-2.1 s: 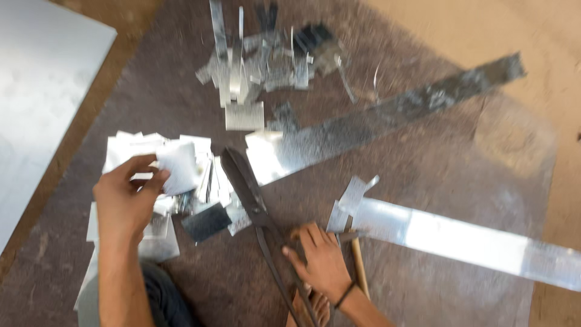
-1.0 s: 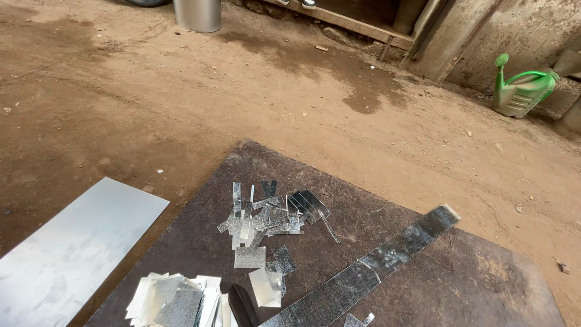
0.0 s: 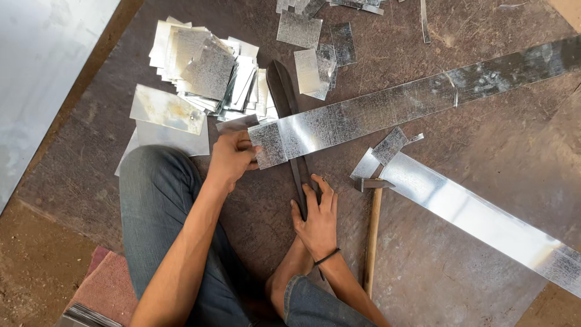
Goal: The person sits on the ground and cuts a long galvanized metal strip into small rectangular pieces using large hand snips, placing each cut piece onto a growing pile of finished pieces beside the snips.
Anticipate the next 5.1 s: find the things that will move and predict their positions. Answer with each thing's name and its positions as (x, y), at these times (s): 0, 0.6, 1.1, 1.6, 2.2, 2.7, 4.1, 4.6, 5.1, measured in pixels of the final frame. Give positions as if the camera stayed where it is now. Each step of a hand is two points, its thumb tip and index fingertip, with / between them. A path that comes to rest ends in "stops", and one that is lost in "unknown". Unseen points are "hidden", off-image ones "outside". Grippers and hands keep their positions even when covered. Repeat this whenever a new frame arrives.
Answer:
large metal hand snips: (299, 168) (305, 158) (315, 154) (313, 135) (316, 135) (311, 139) (294, 152) stops
long galvanized metal strip: (422, 97) (423, 92) (407, 55) (404, 68) (386, 77) (374, 85) (427, 66) (393, 98) (396, 99)
small rectangular metal piece: (268, 144) (270, 130) (272, 72) (278, 91) (275, 89) (279, 96) (206, 65) (263, 141) (270, 139)
left hand: (258, 150)/(260, 140) (261, 132)/(257, 120) (264, 74)/(262, 68) (270, 92)/(267, 90) (265, 91)/(265, 86) (270, 97)/(270, 90) (192, 70)/(185, 52) (253, 141)/(254, 135) (261, 141)/(258, 139)
right hand: (295, 203)/(305, 186) (303, 210)/(308, 191) (316, 248)/(319, 233) (317, 229)/(319, 211) (323, 233)/(316, 197) (316, 225)/(316, 196) (327, 109)/(337, 61) (284, 156)/(290, 120) (284, 162)/(294, 136)

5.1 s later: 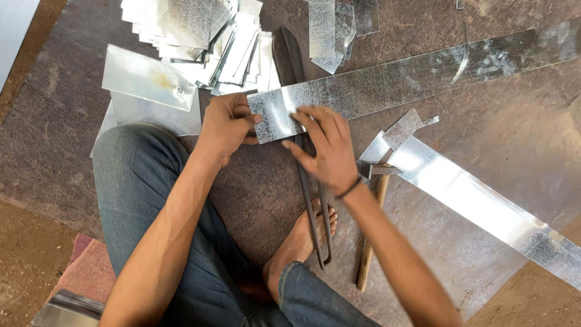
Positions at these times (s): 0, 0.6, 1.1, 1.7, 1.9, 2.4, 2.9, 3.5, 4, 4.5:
large metal hand snips: (300, 141) (315, 151) (316, 131) (314, 127) (311, 129) (297, 132) (307, 136) stops
long galvanized metal strip: (418, 77) (437, 18) (428, 46) (436, 45) (433, 43) (467, 38) (465, 35) (463, 37) (425, 67) (422, 69)
small rectangular metal piece: (270, 115) (268, 14) (284, 59) (287, 64) (286, 64) (203, 21) (185, 29) (221, 56) (246, 98) (273, 114)
left hand: (260, 118)/(257, 114) (253, 5)/outside (274, 58)/(267, 53) (276, 61)/(276, 53) (274, 60)/(268, 59) (184, 21)/(175, 5) (170, 29)/(161, 14) (208, 58)/(205, 43) (234, 98)/(232, 86) (262, 116)/(262, 107)
right hand: (286, 143)/(298, 115) (325, 224)/(321, 206) (322, 217)/(320, 178) (315, 173)/(309, 182) (310, 169)/(307, 181) (311, 164)/(324, 163) (314, 89)/(316, 39) (346, 88)/(341, 66) (286, 138)/(284, 123) (287, 142)/(290, 119)

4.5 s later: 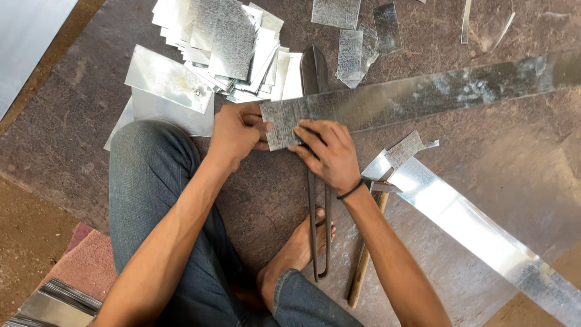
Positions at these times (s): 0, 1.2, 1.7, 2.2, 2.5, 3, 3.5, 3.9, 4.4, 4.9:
large metal hand snips: (318, 150) (318, 150) (318, 150) (322, 164) (327, 143) (329, 135) (320, 139) (309, 151) (316, 132) (316, 132)
long galvanized metal strip: (427, 94) (435, 94) (447, 83) (446, 48) (449, 65) (445, 66) (407, 76) (471, 65) (473, 60) (482, 78)
small rectangular metal piece: (282, 124) (286, 126) (285, 100) (291, 39) (299, 67) (297, 73) (290, 74) (238, 39) (221, 46) (269, 99)
left hand: (271, 125)/(272, 117) (273, 126)/(275, 121) (273, 99)/(269, 84) (281, 23)/(274, 21) (287, 63)/(288, 50) (285, 72)/(285, 59) (280, 70)/(281, 64) (222, 39)/(222, 18) (208, 54)/(201, 39) (253, 102)/(251, 88)
right hand: (293, 151)/(298, 130) (296, 150)/(305, 129) (302, 167)/(327, 151) (314, 238)/(318, 207) (320, 220)/(322, 180) (318, 207)/(326, 173) (307, 182)/(306, 193) (302, 189)/(320, 186) (335, 100)/(346, 57) (378, 94)/(384, 82)

